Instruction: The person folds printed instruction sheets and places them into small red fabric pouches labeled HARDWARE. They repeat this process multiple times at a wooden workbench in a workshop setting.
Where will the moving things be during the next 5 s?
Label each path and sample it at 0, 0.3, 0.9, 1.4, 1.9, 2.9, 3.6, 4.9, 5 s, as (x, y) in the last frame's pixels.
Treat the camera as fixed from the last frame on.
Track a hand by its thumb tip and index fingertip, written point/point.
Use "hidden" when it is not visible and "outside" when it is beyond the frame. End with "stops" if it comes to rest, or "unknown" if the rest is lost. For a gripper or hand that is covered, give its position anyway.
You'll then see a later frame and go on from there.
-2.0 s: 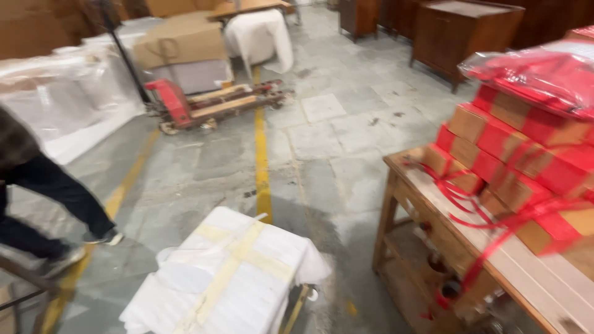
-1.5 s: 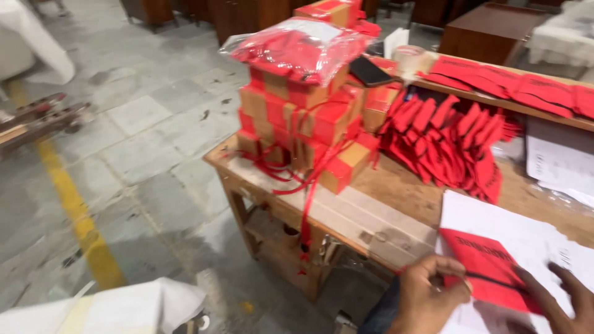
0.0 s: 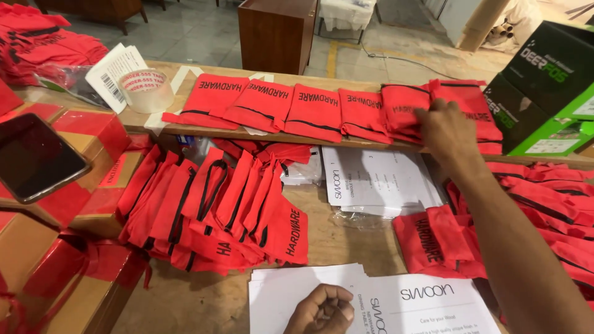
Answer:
red HARDWARE pouch: (464, 111) (461, 111) (481, 130) stops
assembly diagram sheet: (292, 297) (292, 297) (292, 297) (292, 297) (292, 297) outside outside outside outside
care instruction sheet: (436, 308) (436, 308) (436, 308) (436, 308) (436, 308) (436, 308) outside outside outside
left hand: (349, 310)/(348, 299) (349, 316)/(347, 305) (355, 319)/(353, 308) outside outside outside outside outside outside
right hand: (435, 118)/(426, 104) (422, 132)/(417, 116) (419, 110)/(425, 105) outside outside outside outside outside outside

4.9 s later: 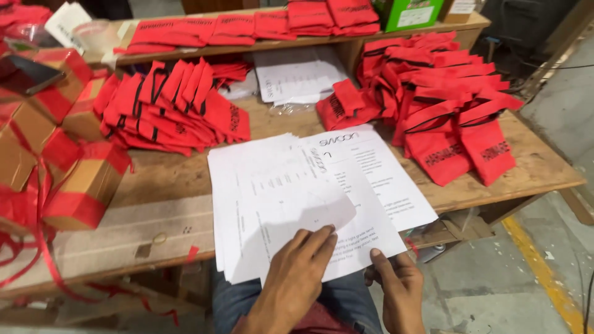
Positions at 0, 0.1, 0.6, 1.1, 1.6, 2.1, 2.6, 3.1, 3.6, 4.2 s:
assembly diagram sheet: (292, 199) (305, 204) (315, 191) (305, 150) (289, 151) (278, 143) (279, 149) (278, 147) (260, 134) (282, 119)
care instruction sheet: (357, 218) (370, 219) (375, 227) (310, 154) (290, 153) (280, 145) (280, 151) (279, 150) (271, 137) (287, 141)
left hand: (311, 266)/(331, 236) (323, 267)/(343, 236) (343, 266)/(344, 205) (211, 179)/(197, 159) (198, 192)/(180, 179) (181, 188)/(176, 180) (176, 188)/(170, 183) (173, 188)/(172, 180) (236, 196)/(244, 185) (241, 202)/(268, 191)
right hand: (376, 254)/(372, 250) (380, 251)/(376, 240) (365, 232)/(366, 213) (345, 146)/(343, 140) (326, 155)/(324, 145) (323, 141)/(317, 130) (328, 136)/(324, 135) (324, 138)/(320, 132) (266, 195)/(258, 176) (257, 213)/(248, 188)

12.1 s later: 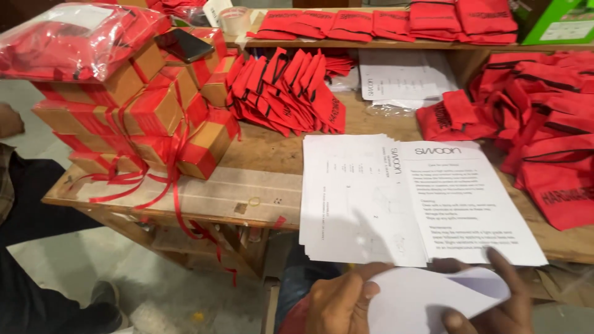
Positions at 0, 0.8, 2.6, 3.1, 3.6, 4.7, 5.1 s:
care instruction sheet: (432, 299) (414, 303) (313, 332) (370, 287) outside (403, 278) (408, 284)
left hand: (370, 273)/(383, 265) (354, 272)/(364, 260) (302, 294)/(303, 296) (337, 298)/(345, 293) (346, 313)/(360, 303) (374, 284)/(371, 273) (369, 294)/(370, 280)
right hand: (442, 299)/(491, 259) (467, 294)/(471, 284) unknown

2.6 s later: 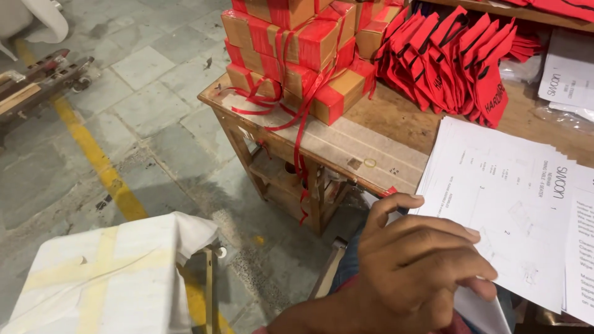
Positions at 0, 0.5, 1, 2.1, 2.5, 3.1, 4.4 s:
care instruction sheet: (483, 311) (550, 304) outside (564, 316) (576, 325) (569, 331) outside
left hand: (480, 269)/(482, 272) (496, 293)/(502, 293) (457, 309)/(480, 309) (512, 300)/(511, 288) (505, 307)/(512, 295) (538, 313)/(536, 300) (530, 314)/(539, 305)

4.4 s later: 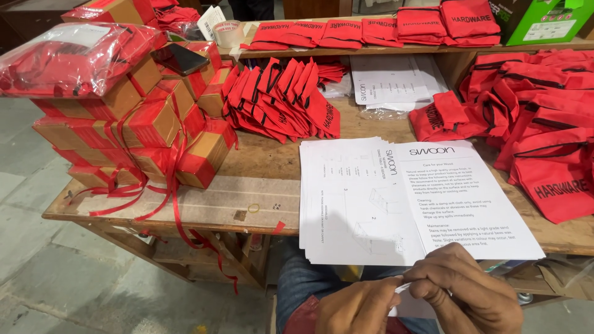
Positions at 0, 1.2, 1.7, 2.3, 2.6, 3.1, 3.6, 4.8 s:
care instruction sheet: (413, 302) (434, 305) (404, 303) (425, 291) (402, 297) (478, 210) (492, 237) (489, 261)
red HARDWARE pouch: (316, 83) (316, 83) (316, 83) (316, 83) (316, 83) (316, 83) (321, 68) (336, 124)
left hand: (391, 292)/(392, 281) (404, 300)/(393, 292) (371, 285)/(368, 284) (393, 307)/(379, 301) (366, 290)/(372, 285) (338, 145)/(337, 132) (319, 95)/(316, 77) (329, 100)/(327, 91)
right hand: (407, 284)/(414, 271) (456, 270)/(460, 267) (453, 274)/(449, 276) (472, 302)/(462, 271) (439, 265)/(440, 242) (471, 234)/(467, 226) (490, 255)/(495, 246) (493, 282)/(490, 268)

